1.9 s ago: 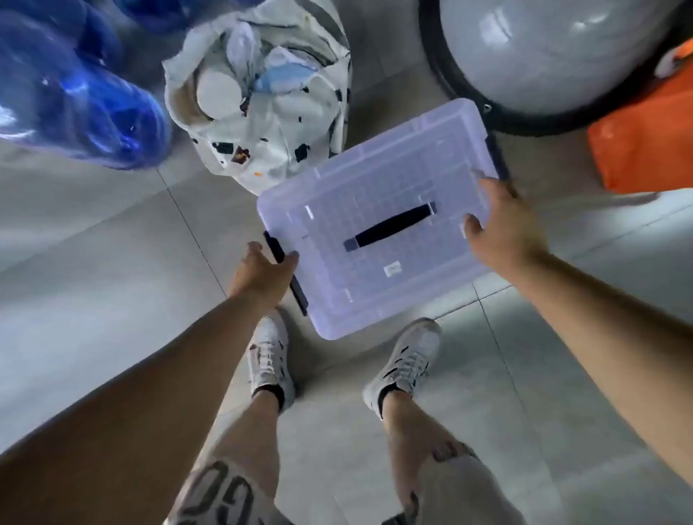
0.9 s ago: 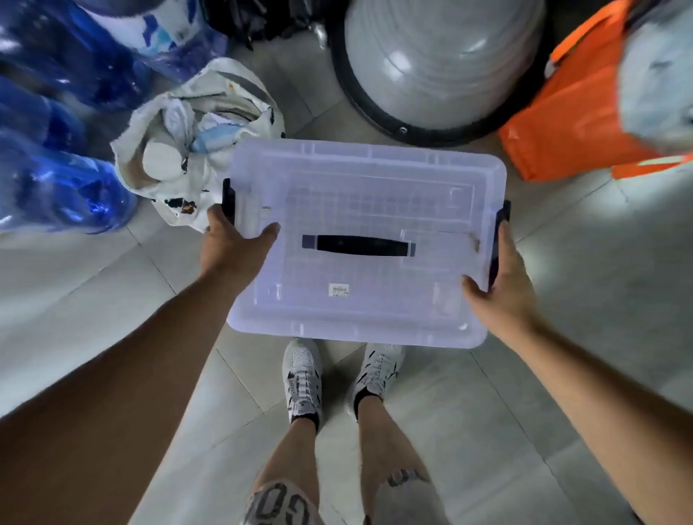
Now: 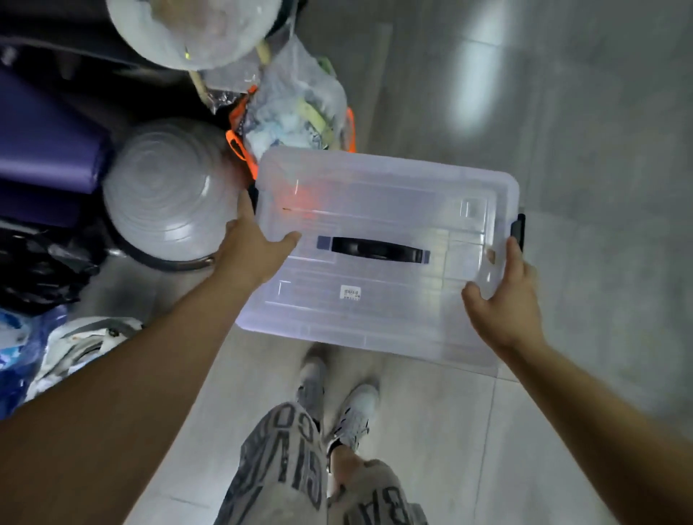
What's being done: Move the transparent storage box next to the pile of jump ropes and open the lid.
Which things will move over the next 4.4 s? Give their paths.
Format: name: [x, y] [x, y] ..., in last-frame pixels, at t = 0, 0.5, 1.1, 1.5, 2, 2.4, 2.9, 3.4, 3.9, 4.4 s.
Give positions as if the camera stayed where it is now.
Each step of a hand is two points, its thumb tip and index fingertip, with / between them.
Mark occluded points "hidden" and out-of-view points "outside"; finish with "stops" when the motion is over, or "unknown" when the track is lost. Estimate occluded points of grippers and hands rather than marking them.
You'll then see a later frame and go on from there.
transparent storage box: [377, 262] [475, 64] outside outside outside outside outside outside outside outside
transparent lid with black handle: [377, 255] [476, 57] outside outside outside outside outside outside outside outside
left hand: [300, 229]/[243, 185] [410, 22]/outside outside outside outside outside outside outside outside outside
right hand: [470, 281]/[516, 235] [577, 59]/[632, 17] outside outside outside outside outside outside outside outside

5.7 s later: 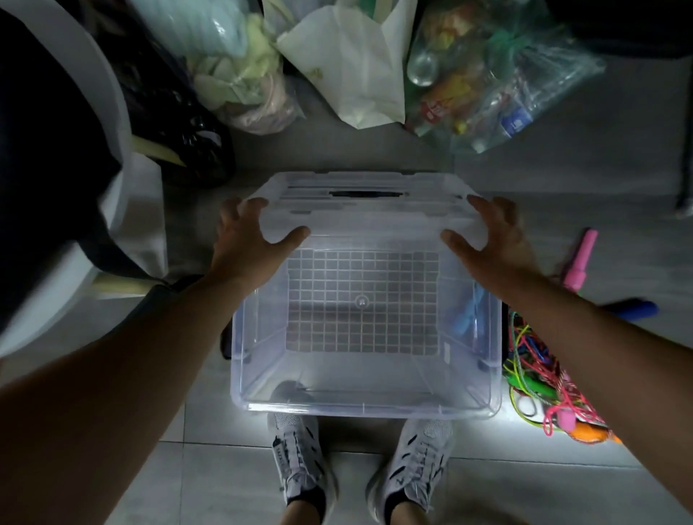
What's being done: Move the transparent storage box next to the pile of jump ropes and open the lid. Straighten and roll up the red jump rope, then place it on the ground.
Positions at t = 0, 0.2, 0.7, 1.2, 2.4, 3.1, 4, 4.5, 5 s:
red jump rope with blue handles: [585, 320] [585, 320] [585, 320] [585, 320] [592, 350] outside outside outside outside
left hand: [304, 229]/[268, 201] [307, 229]/[269, 195] [390, 294]/[361, 266] [599, 447]/[573, 432] [609, 386]/[606, 387] outside outside outside outside
right hand: [447, 233]/[471, 197] [449, 230]/[473, 194] [534, 376]/[538, 334] outside [650, 378]/[652, 390] outside outside outside outside

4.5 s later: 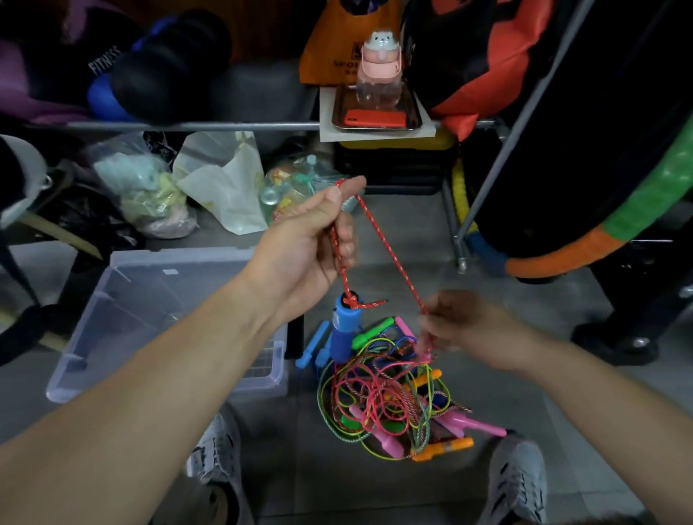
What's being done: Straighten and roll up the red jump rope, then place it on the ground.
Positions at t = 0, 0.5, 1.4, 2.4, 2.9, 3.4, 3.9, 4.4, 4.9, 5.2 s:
red jump rope with blue handles: [363, 244] [399, 299] [368, 260] [407, 304] [365, 237] [401, 290] [409, 297] [349, 238] [398, 283] [395, 301]
left hand: [341, 194]/[367, 185] [402, 290]/[424, 281] [359, 194]/[397, 187] [427, 287]/[448, 298] [352, 186]/[383, 172] [422, 306]/[419, 301] [417, 264]/[448, 278] [334, 182]/[358, 190] [419, 269]/[409, 298] [426, 292]/[428, 317]
right hand: [418, 320]/[426, 331] [423, 304]/[429, 308] [411, 321]/[414, 323] [453, 255]/[453, 252] [406, 329]/[410, 338] [431, 303]/[432, 304] [414, 315]/[414, 313] [425, 285]/[425, 300] [425, 285]/[425, 288] [427, 291]/[434, 276]

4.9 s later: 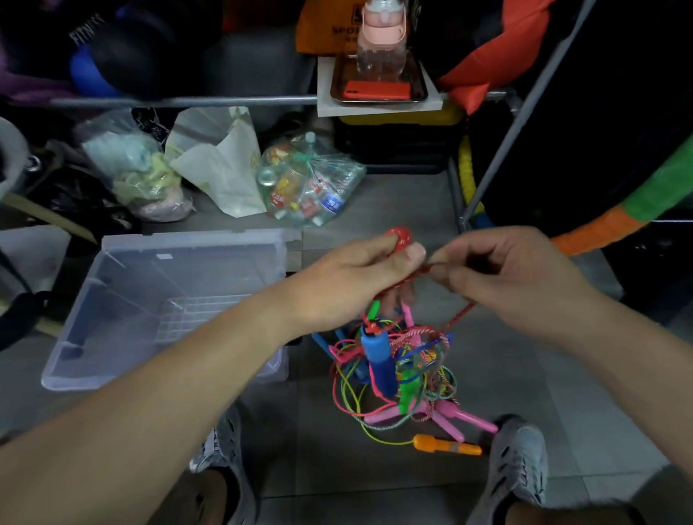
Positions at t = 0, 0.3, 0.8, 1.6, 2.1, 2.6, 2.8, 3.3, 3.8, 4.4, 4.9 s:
red jump rope with blue handles: [398, 271] [396, 290] [393, 256] [360, 220] [400, 262] [398, 283] [389, 264] [381, 236] [389, 240] [387, 230] [372, 247]
left hand: [422, 255]/[410, 287] [429, 281]/[431, 309] [385, 190]/[446, 228] [341, 159]/[369, 173] [415, 276]/[413, 288] [412, 264]/[438, 283] [393, 228]/[432, 246] [362, 162]/[433, 196] [410, 249]/[404, 260] [374, 181]/[424, 193] [392, 196]/[410, 219]
right hand: [428, 273]/[428, 277] [431, 280]/[438, 264] [423, 310]/[420, 315] [421, 309]/[407, 312] [435, 269]/[430, 288] [447, 262]/[449, 300] [442, 268]/[439, 286] [403, 285]/[409, 314] [463, 284]/[441, 296] [413, 284]/[427, 308] [445, 304]/[423, 309]

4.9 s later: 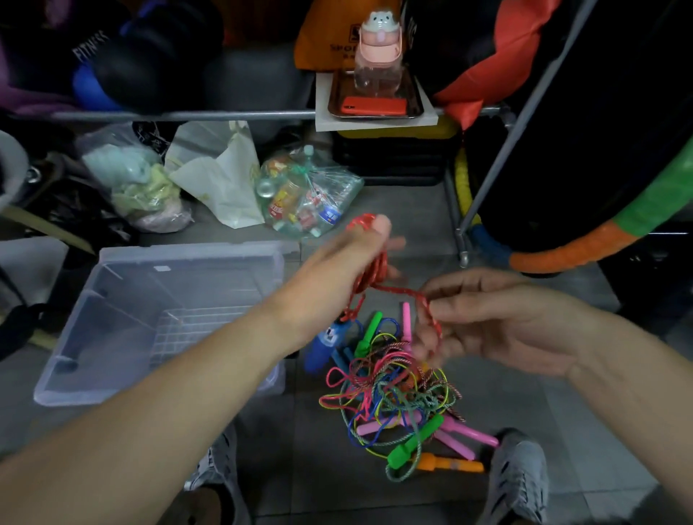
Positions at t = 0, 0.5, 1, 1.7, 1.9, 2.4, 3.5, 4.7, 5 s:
red jump rope with blue handles: [368, 265] [393, 285] [339, 234] [400, 309] [393, 283] [360, 247] [398, 296] [378, 270] [387, 281]
left hand: [388, 215]/[406, 236] [399, 239]/[435, 285] [302, 170]/[345, 188] [415, 297]/[439, 305] [391, 246]/[430, 263] [342, 190]/[363, 198] [420, 332]/[408, 321] [397, 285]/[399, 279] [413, 316]/[404, 293]
right hand: [440, 324]/[418, 327] [434, 268]/[441, 291] [405, 325]/[397, 330] [444, 268]/[431, 259] [417, 301]/[404, 302] [401, 313]/[407, 318] [427, 291]/[438, 290] [458, 240]/[454, 251] [461, 229]/[451, 245]

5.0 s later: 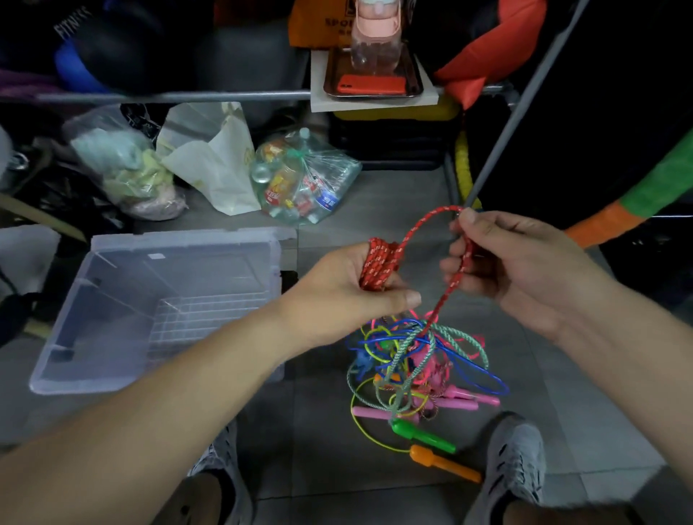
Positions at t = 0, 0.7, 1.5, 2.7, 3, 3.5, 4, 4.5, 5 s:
red jump rope with blue handles: [384, 265] [388, 254] [363, 253] [358, 246] [375, 249] [375, 244] [363, 236] [373, 235] [352, 239]
tangle of colorful jump ropes: [417, 370] [398, 368] [407, 360] [387, 365] [387, 371] [393, 381] [387, 384] [382, 389] [382, 389]
left hand: [411, 301]/[402, 277] [422, 256]/[419, 247] [395, 257]/[389, 254] [390, 239]/[391, 243] [416, 247]/[410, 243] [417, 241]/[412, 234] [394, 218]/[399, 221] [401, 215]/[410, 223] [386, 231]/[374, 242]
right hand: [462, 210]/[452, 226] [397, 320]/[402, 309] [458, 334]/[436, 314] [440, 299]/[441, 283] [397, 335]/[385, 300] [388, 337]/[388, 326] [413, 320]/[394, 309] [378, 343]/[375, 296] [430, 258]/[435, 257]

